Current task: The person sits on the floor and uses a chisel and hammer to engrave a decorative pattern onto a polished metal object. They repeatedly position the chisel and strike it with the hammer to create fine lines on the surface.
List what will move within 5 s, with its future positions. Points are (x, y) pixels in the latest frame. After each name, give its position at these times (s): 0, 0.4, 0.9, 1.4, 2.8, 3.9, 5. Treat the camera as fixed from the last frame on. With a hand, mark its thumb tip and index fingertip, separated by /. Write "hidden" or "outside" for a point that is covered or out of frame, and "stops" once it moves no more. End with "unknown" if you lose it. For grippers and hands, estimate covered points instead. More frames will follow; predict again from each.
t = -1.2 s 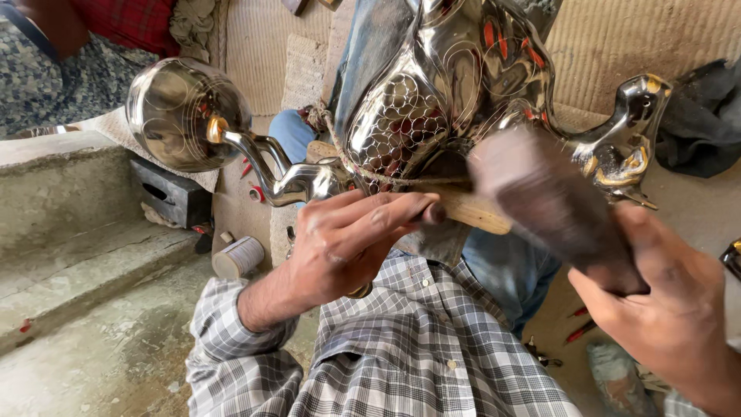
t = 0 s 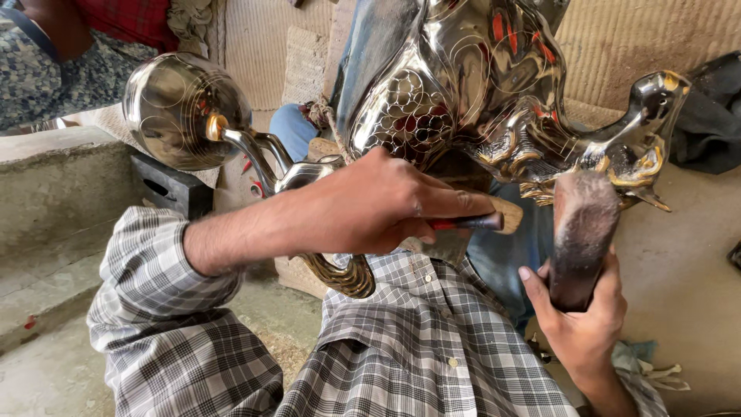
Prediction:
dark wooden mallet: (581, 237) (547, 251) (552, 213) (555, 171) (513, 133) (571, 171) (587, 314)
small chisel with red grip: (465, 222) (468, 234) (458, 208) (425, 203) (401, 198) (448, 192) (480, 255)
left hand: (439, 232)/(491, 209) (439, 248)/(495, 229) (426, 215)/(466, 186) (403, 215)/(427, 179) (395, 216)/(408, 172) (427, 216)/(452, 168) (444, 260)/(513, 253)
right hand: (528, 272)/(584, 237) (520, 283)/(564, 272) (556, 271)/(595, 221) (589, 258)/(611, 186) (609, 254)/(607, 183) (594, 263)/(625, 194) (546, 296)/(628, 285)

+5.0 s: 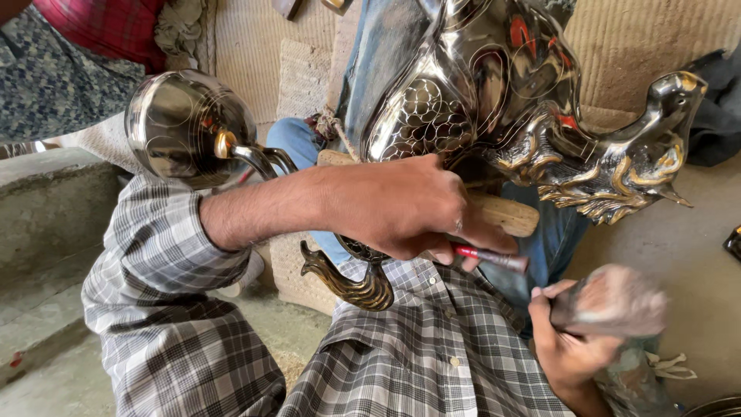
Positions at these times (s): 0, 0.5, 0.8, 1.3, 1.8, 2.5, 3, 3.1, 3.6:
polished metal horse statue with ball base: (433, 110) (433, 110) (433, 110) (444, 105) (446, 94) (421, 125) (421, 125) (421, 125) (512, 124)
dark wooden mallet: (602, 305) (561, 286) (629, 278) (536, 303) (451, 405) (451, 405) (451, 405) (451, 405) hidden
small chisel with red grip: (486, 256) (487, 251) (133, 81) (101, 69) hidden hidden (121, 148) (124, 152) hidden
thin twisted rope: (345, 141) (345, 141) (345, 141) (345, 141) (420, 205) (222, 215) (215, 171) (219, 174) (312, 245)
left hand: (451, 262)/(519, 252) (458, 245)/(531, 237) (151, 94)/(132, 50) (89, 78)/(139, 74) (95, 92)/(133, 90) (181, 137)/(172, 129) (119, 102)/(129, 101) (116, 106)/(133, 104) (221, 195)/(238, 183)
right hand: (545, 294)/(622, 278) (551, 287)/(620, 280) (592, 260)/(667, 260) (584, 213)/(612, 186) (576, 257)/(575, 265) (297, 318)/(286, 301) (319, 302)/(303, 302) (349, 277)/(330, 277) (519, 299)/(517, 294)

